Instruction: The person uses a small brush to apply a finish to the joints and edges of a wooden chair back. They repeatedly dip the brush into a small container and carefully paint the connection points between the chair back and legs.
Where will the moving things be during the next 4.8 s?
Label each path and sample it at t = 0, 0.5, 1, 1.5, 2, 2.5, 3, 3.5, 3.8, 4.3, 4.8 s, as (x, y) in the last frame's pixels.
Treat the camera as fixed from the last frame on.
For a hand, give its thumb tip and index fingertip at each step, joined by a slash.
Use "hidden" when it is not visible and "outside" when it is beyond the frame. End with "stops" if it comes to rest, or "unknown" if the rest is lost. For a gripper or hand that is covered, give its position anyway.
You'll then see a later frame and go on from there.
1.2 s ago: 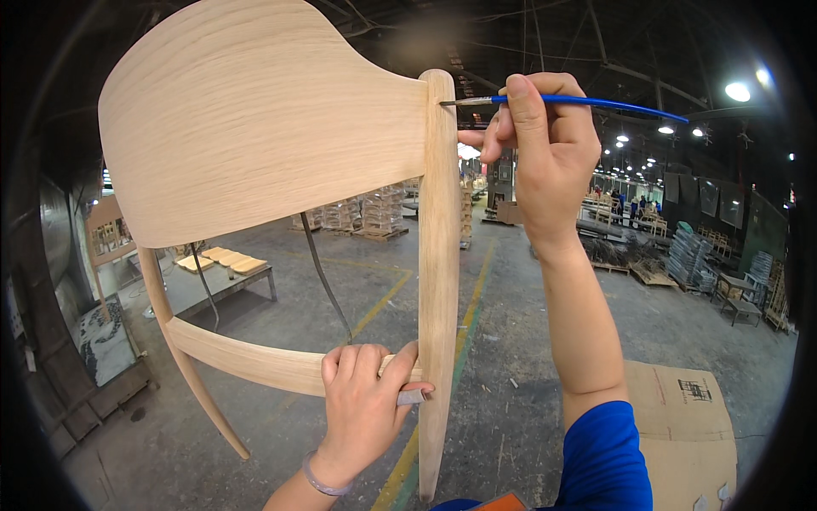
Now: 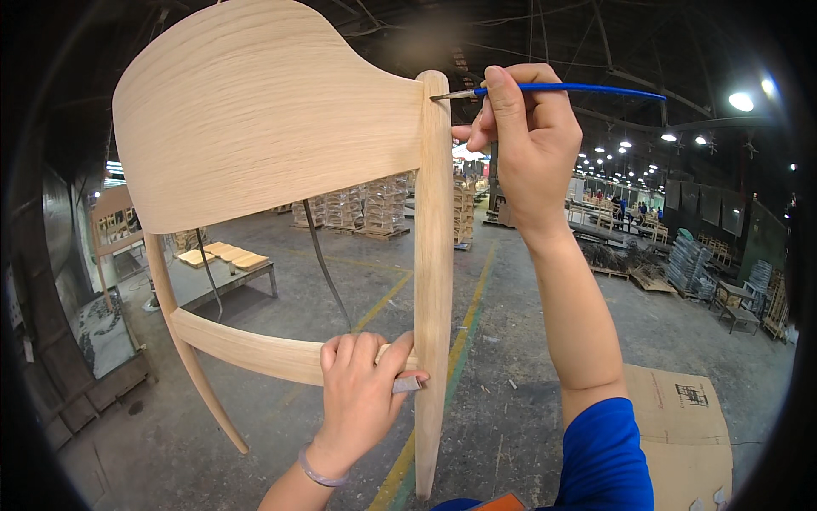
thin blue paintbrush: (549, 87) (526, 92) (505, 109) (486, 125) (475, 133) (387, 287) (356, 308) (331, 277) (318, 158) (311, 150) (363, 131)
wooden chair back frame: (281, 169) (273, 176) (262, 189) (253, 202) (252, 205) (251, 212) (237, 200) (197, 216) (192, 216) (198, 215) (199, 211)
small gray sandpaper piece: (406, 385) (394, 382) (381, 387) (369, 391) (365, 388) (366, 325) (147, 311) (251, 336) (252, 338) (265, 336) (265, 335)
right hand: (487, 74)/(485, 88) (470, 84)/(466, 93) (446, 101)/(444, 111) (428, 116)/(427, 125) (420, 125)/(419, 132) (379, 287)/(375, 258) (343, 306)/(340, 290) (328, 281)/(327, 261) (294, 159)/(293, 157) (279, 159)/(287, 146) (338, 128)/(335, 128)

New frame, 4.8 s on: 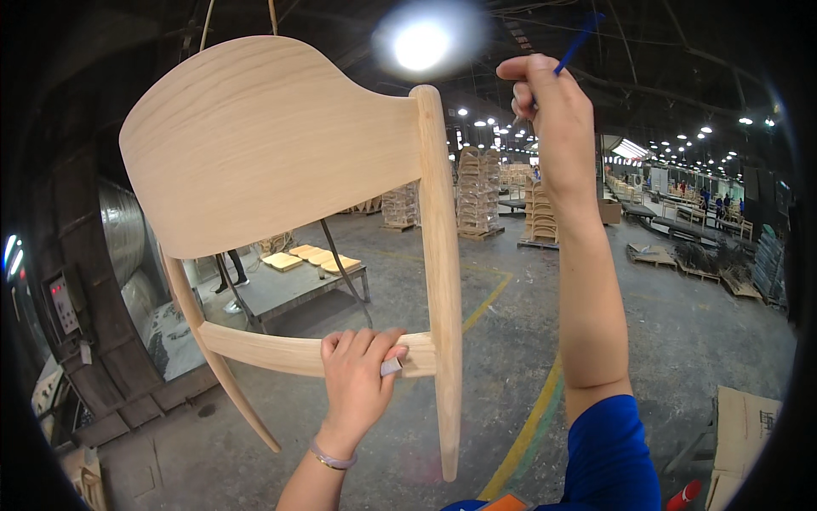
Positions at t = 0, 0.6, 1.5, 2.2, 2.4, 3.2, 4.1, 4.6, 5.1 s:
thin blue paintbrush: (558, 69) (538, 93) (522, 94) (512, 93) (509, 92) (498, 109) (512, 216) (470, 346) (410, 277)
wooden chair back frame: (288, 192) (285, 187) (281, 189) (282, 190) (281, 189) (281, 189) (287, 195) (293, 215) (294, 193)
small gray sandpaper piece: (391, 367) (386, 369) (382, 370) (379, 367) (378, 366) (378, 359) (385, 338) (396, 326) hidden
left hand: (398, 350)/(399, 335) (396, 352)/(397, 337) (384, 354)/(393, 338) (388, 350)/(391, 336) (388, 351)/(390, 334) (385, 345)/(388, 330) (389, 325)/(387, 315) (396, 320)/(391, 305) (210, 299)/(213, 291)
right hand: (526, 58)/(508, 65) (508, 82)/(495, 85) (482, 83)/(476, 93) (472, 84)/(466, 91) (468, 83)/(463, 93) (445, 91)/(451, 84) (479, 173)/(497, 166) (454, 326)/(453, 314) (399, 268)/(390, 260)

